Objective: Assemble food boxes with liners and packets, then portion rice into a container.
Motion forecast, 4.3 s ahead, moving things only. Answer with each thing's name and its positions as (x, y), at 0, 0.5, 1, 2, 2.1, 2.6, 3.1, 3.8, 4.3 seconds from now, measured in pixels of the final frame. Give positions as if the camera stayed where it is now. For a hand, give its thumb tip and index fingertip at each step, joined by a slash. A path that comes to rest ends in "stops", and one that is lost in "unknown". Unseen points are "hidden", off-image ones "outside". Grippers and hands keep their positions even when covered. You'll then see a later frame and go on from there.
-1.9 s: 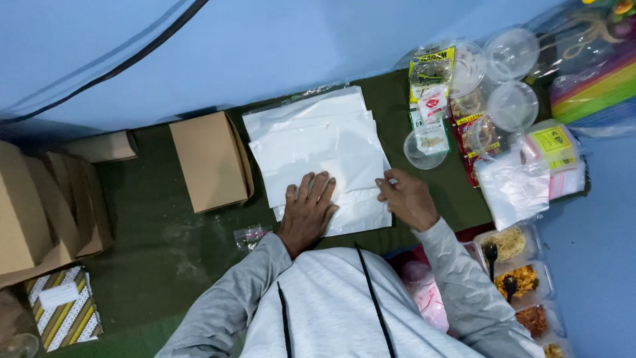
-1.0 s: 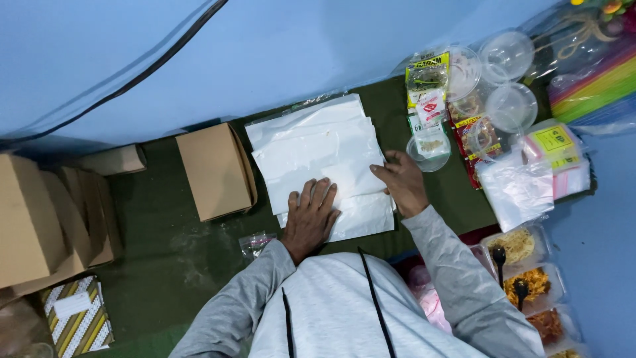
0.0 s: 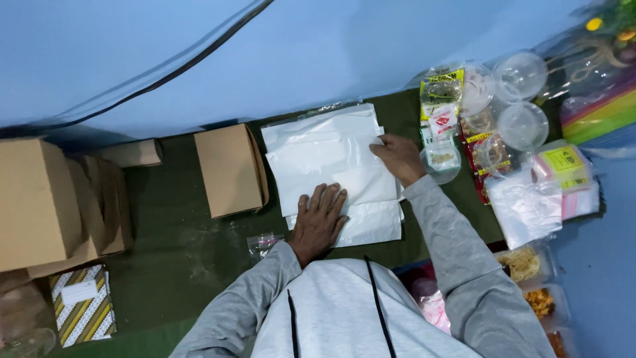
white wrapping sheet: (333, 175) (333, 173) (334, 173) (333, 173) (333, 173) (330, 177) (330, 183) (331, 189) (333, 191)
left hand: (349, 215)/(347, 191) (348, 216)/(346, 190) (348, 216)/(347, 190) (350, 216)/(346, 189) (351, 216)/(345, 189) (349, 211)/(344, 184) (341, 205)/(342, 185) (338, 206)/(330, 196) (317, 192)/(335, 181)
right hand: (371, 142)/(375, 137) (365, 145)/(361, 140) (355, 148)/(356, 139) (347, 156)/(346, 144) (347, 153)/(343, 145) (350, 167)/(342, 164) (355, 180)/(345, 178) (356, 189)/(348, 186) (358, 191)/(347, 187)

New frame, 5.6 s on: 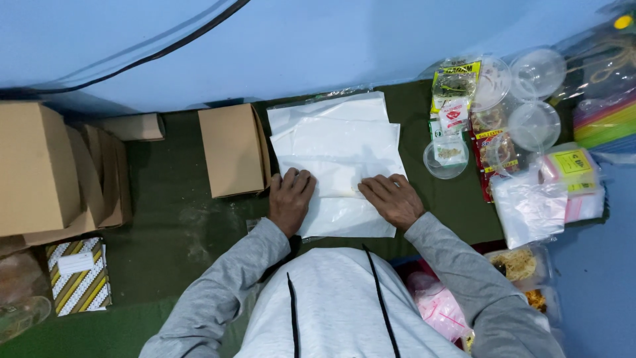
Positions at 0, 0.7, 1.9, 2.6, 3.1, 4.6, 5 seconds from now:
left hand: (310, 180)/(312, 179) (307, 187)/(306, 180) (334, 202)/(321, 182) (317, 181)/(321, 172) (316, 188)/(321, 166) (358, 203)/(371, 181) (365, 209)/(368, 188)
right hand: (368, 192)/(360, 185) (364, 201)/(362, 192) (364, 197)/(369, 193) (368, 186)/(370, 175) (373, 185)/(370, 169) (381, 193)/(373, 177) (386, 183)/(387, 170)

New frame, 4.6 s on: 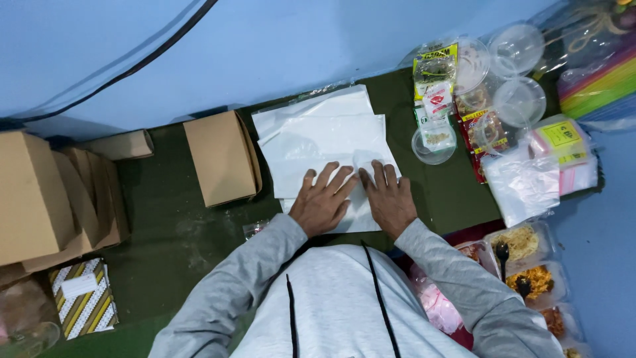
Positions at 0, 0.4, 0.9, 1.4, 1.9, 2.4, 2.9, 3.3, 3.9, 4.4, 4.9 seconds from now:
white wrapping sheet: (332, 174) (331, 174) (330, 175) (330, 176) (328, 175) (326, 176) (318, 177) (315, 178) stops
left hand: (349, 198)/(359, 175) (358, 204)/(358, 182) (358, 204)/(359, 182) (358, 203)/(358, 182) (358, 202)/(358, 182) (352, 199)/(353, 182) (342, 197)/(344, 185) (331, 196)/(324, 185) (338, 204)/(337, 185) (338, 201)/(335, 183) (317, 200)/(311, 182)
right hand: (372, 186)/(362, 171) (376, 176)/(375, 162) (378, 164)/(382, 159) (374, 164)/(379, 152) (375, 167)/(381, 171) (366, 167)/(370, 167) (344, 167)/(347, 167) (340, 167)/(336, 167) (356, 158)/(347, 152) (338, 175)/(337, 157) (329, 181)/(330, 158)

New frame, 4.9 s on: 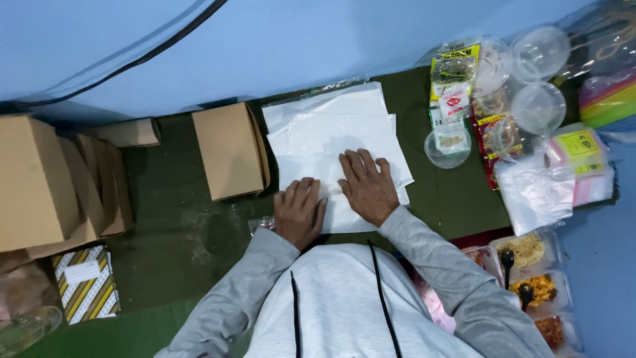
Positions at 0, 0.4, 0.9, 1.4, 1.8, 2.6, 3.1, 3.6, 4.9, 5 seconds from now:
left hand: (326, 198)/(320, 180) (291, 203)/(280, 189) (288, 196)/(283, 199) (291, 192)/(290, 193) (294, 183)/(289, 186) (293, 178)/(295, 182) (295, 177)/(295, 183) (293, 174)/(297, 178) (299, 167)/(298, 163) (300, 165)/(299, 162)
right hand: (338, 180)/(340, 155) (333, 181)/(333, 158) (334, 181)/(333, 158) (334, 180)/(329, 160) (334, 180)/(328, 161) (334, 180)/(325, 163) (334, 180)/(325, 165) (334, 182)/(324, 169) stops

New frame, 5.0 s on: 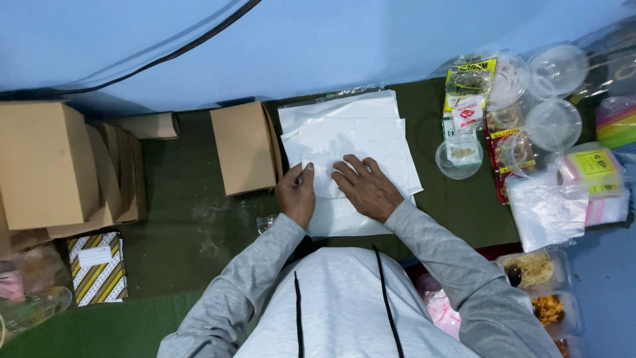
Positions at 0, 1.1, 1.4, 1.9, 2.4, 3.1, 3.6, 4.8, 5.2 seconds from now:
white wrapping sheet: (326, 180) (327, 180) (332, 179) (349, 179) (344, 179) (358, 177) (365, 179) (356, 178) (355, 177)
left hand: (310, 167)/(309, 163) (311, 167)/(313, 166) (321, 165)/(318, 165) (330, 164)/(328, 162) (333, 166)/(332, 164) (348, 161)/(353, 160) (352, 163)/(357, 158) (358, 187)/(349, 163) (358, 189)/(345, 159)
right hand: (339, 186)/(334, 174) (340, 192)/(332, 183) (341, 195)/(333, 186) (374, 178)/(371, 163) (356, 182)/(349, 174) (367, 181)/(361, 176) (382, 167)/(385, 162) (364, 189)/(367, 164) (365, 194)/(366, 166)

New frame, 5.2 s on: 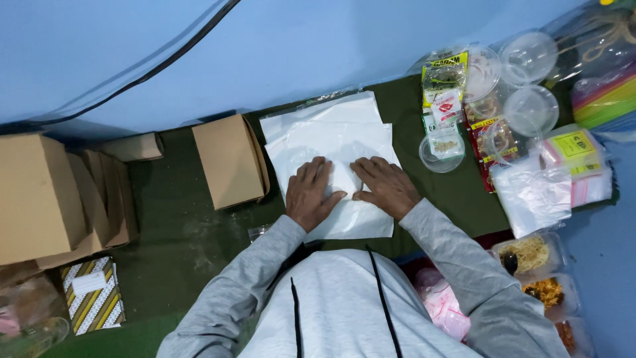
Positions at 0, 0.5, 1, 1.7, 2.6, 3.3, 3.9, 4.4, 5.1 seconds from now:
white wrapping sheet: (342, 179) (340, 180) (341, 181) (343, 181) (341, 179) (356, 162) (370, 147) (369, 150) (363, 143)
small clear zip bag: (258, 234) (258, 234) (258, 234) (258, 234) (258, 234) (258, 234) (258, 234) (258, 234) (269, 244)
left hand: (345, 191)/(330, 162) (339, 177)/(325, 181) (345, 184)/(316, 167) (355, 183)/(337, 172) (346, 177)/(334, 169) (318, 172)/(316, 170) (300, 213)/(304, 211) (298, 216)/(303, 217) (268, 229)/(272, 243)
right hand: (353, 194)/(352, 167) (356, 195)/(353, 168) (357, 194)/(354, 167) (359, 194)/(355, 169) (363, 171)/(359, 156) (355, 161)/(357, 160) (364, 150)/(363, 142) (362, 157)/(361, 148) (345, 190)/(342, 181)

